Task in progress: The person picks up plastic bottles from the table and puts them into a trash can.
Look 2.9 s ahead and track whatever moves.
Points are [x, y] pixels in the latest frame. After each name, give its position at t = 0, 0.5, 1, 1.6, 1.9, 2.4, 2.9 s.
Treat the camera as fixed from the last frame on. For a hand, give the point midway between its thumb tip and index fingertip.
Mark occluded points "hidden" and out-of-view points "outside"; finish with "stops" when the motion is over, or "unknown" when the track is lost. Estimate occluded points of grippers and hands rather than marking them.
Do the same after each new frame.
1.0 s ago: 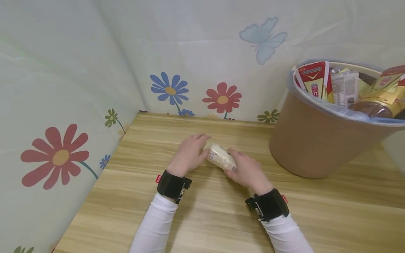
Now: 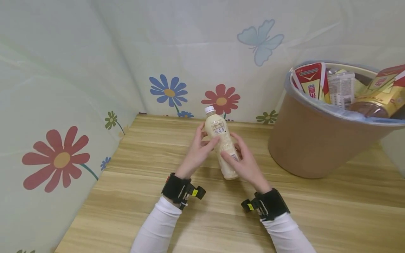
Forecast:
cream plastic bottle with white cap: [222, 143] [220, 143] [228, 138] [246, 117] [281, 74] [353, 68] hidden
left hand: [217, 129] [214, 127] [216, 126] [224, 130] stops
right hand: [227, 142] [227, 142] [238, 137] [253, 117] [288, 81] [355, 61] unknown

